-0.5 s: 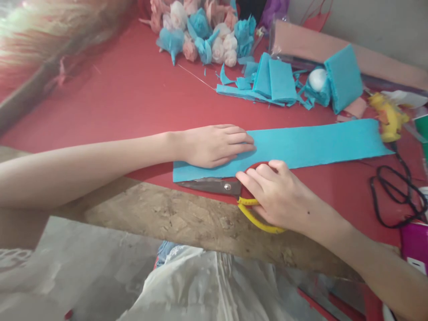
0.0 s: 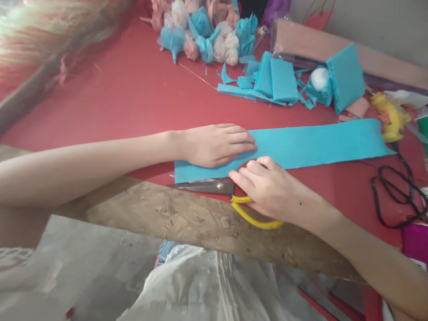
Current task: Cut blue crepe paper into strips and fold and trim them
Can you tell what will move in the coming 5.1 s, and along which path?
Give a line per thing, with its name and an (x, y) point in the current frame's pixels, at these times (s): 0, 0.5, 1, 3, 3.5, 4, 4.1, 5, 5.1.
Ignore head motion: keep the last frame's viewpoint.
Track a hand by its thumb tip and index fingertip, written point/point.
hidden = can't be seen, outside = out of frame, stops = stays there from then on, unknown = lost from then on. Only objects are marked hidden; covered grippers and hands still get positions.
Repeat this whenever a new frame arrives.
scissors with red and yellow handles: (228, 187) (229, 188) (223, 188) (283, 111) (281, 120) stops
long blue crepe paper strip: (274, 146) (274, 147) (274, 147) (266, 155) stops
shorter blue crepe paper sheet: (332, 143) (331, 144) (330, 144) (329, 163) stops
folded blue crepe paper stack: (278, 78) (278, 78) (278, 78) (278, 78) (278, 78) (278, 78) (278, 78) (273, 64) (272, 67)
right hand: (243, 187)/(233, 178) (242, 188)/(232, 177) (234, 186)/(228, 178) (303, 120)/(280, 105) (301, 119)/(277, 105) (294, 102)/(287, 73) (294, 100)/(287, 69) (293, 115)/(272, 92) (305, 120)/(287, 96)

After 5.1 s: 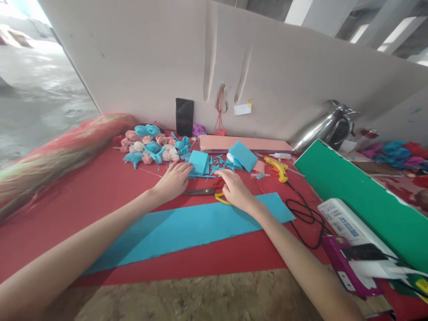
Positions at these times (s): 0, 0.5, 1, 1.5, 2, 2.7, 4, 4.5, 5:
scissors with red and yellow handles: (211, 191) (211, 191) (211, 191) (211, 191) (212, 192) (211, 179) stops
shorter blue crepe paper sheet: (231, 220) (231, 220) (231, 220) (231, 220) (231, 220) (231, 220) (260, 207) (226, 213) (228, 207)
left hand: (185, 177)/(195, 170) (192, 174)/(200, 169) (196, 176)/(202, 172) (196, 176)/(202, 173) (196, 175)/(202, 173) (214, 206)/(212, 205) (194, 216)/(201, 208) (159, 246)/(174, 240) (168, 243)/(181, 242)
right hand: (227, 186)/(211, 176) (273, 206)/(263, 199) (215, 176)/(204, 166) (219, 170)/(210, 161) (226, 195)/(223, 184) (252, 187)/(246, 181) (306, 186)/(312, 183) (250, 196)/(242, 192) (225, 223)/(211, 213)

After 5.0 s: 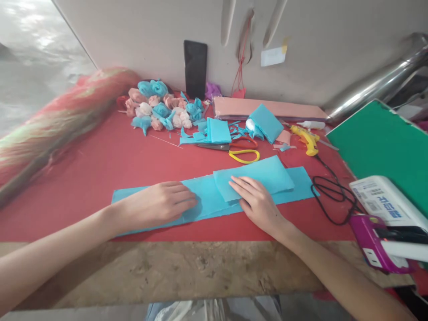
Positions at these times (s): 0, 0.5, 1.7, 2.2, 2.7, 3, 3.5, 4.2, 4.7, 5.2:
shorter blue crepe paper sheet: (251, 178) (252, 178) (233, 186) (231, 185) (233, 186) stops
left hand: (186, 210)/(198, 209) (189, 209)/(196, 210) (174, 219)/(182, 211) (172, 217)/(177, 210) (173, 222)/(180, 214) (172, 223)/(180, 215) (172, 222)/(180, 214) (172, 223)/(179, 215) (171, 223)/(180, 214) (175, 229)/(193, 209)
right hand: (244, 194)/(228, 184) (246, 193)/(229, 182) (214, 209)/(198, 195) (213, 211)/(197, 196) (211, 213)/(197, 197) (201, 220)/(196, 198) (197, 226)/(196, 198) (197, 224)/(196, 198) stops

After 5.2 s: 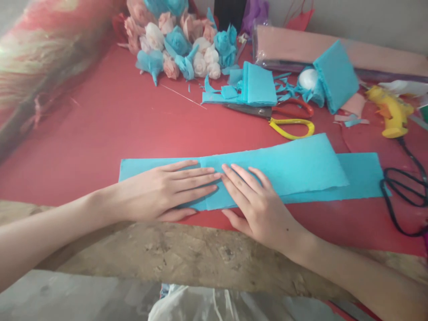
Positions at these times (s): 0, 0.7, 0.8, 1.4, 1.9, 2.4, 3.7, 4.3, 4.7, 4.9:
shorter blue crepe paper sheet: (276, 169) (254, 174) (255, 173) (254, 172) (266, 171) (271, 171) (222, 164) stops
left hand: (195, 210)/(218, 191) (192, 208)/(217, 201) (191, 207)/(216, 200) (191, 204)/(215, 199) (218, 205)/(226, 185) (230, 199)/(233, 179) (272, 194)/(281, 189) (268, 192)/(288, 190) stops
right hand: (224, 207)/(220, 177) (276, 185)/(284, 151) (284, 182)/(294, 147) (298, 175)/(306, 145) (333, 145)/(322, 139) (311, 154)/(338, 160) (300, 177)/(291, 178) (306, 195)/(288, 179) (298, 180)/(284, 160) (304, 172)/(293, 151)

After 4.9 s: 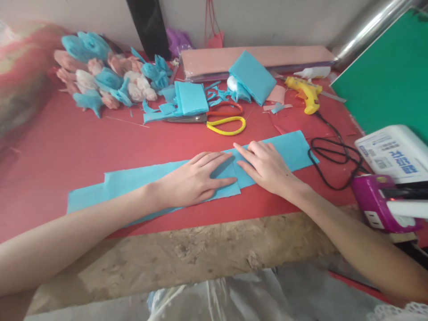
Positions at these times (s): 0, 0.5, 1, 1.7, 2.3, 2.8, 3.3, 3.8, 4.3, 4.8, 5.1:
shorter blue crepe paper sheet: (164, 172) (162, 173) (163, 172) (166, 171) (167, 171) (178, 190) (186, 182) (183, 173) (184, 173) (194, 183) (207, 164)
left hand: (215, 187)/(236, 181) (219, 186)/(231, 165) (219, 186)/(231, 168) (215, 192)/(242, 194) (215, 190)/(241, 179) (223, 169)/(240, 155) (239, 161)/(240, 164) (230, 137)/(227, 136) (232, 136)/(234, 132) (207, 118)/(205, 119) (211, 149)/(214, 151)
right hand: (239, 162)/(232, 146) (246, 184)/(236, 182) (246, 194)/(237, 195) (250, 175)/(246, 185) (247, 185)/(259, 196) (247, 185)/(244, 194) (236, 166)/(248, 179) (243, 174)/(250, 188) (236, 149)/(244, 161) (240, 150)/(242, 165) (254, 114)/(265, 135)

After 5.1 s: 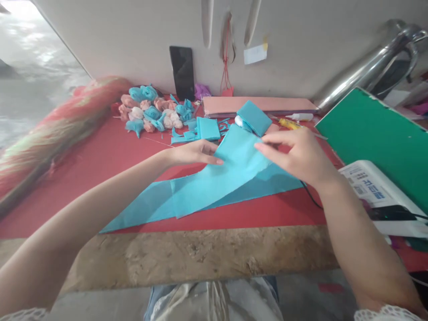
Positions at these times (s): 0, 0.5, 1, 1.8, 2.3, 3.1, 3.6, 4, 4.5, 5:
shorter blue crepe paper sheet: (221, 176) (237, 181) (231, 190) (216, 185) (219, 192) stops
left hand: (224, 165)/(225, 167) (208, 199)/(208, 215) (209, 171)/(211, 151) (197, 168)/(208, 162) (196, 171)/(206, 170) (199, 174)/(207, 175) (200, 174)/(207, 175) (198, 173)/(205, 172) (199, 169)/(210, 171) (203, 170)/(211, 171)
right hand: (254, 146)/(261, 159) (265, 141)/(268, 146) (234, 147)/(230, 151) (230, 194)/(226, 197) (241, 208)/(235, 212) (240, 211)/(234, 215) (242, 212)/(235, 216) (239, 218)/(236, 221) (238, 218)/(235, 220) (240, 219)/(234, 217)

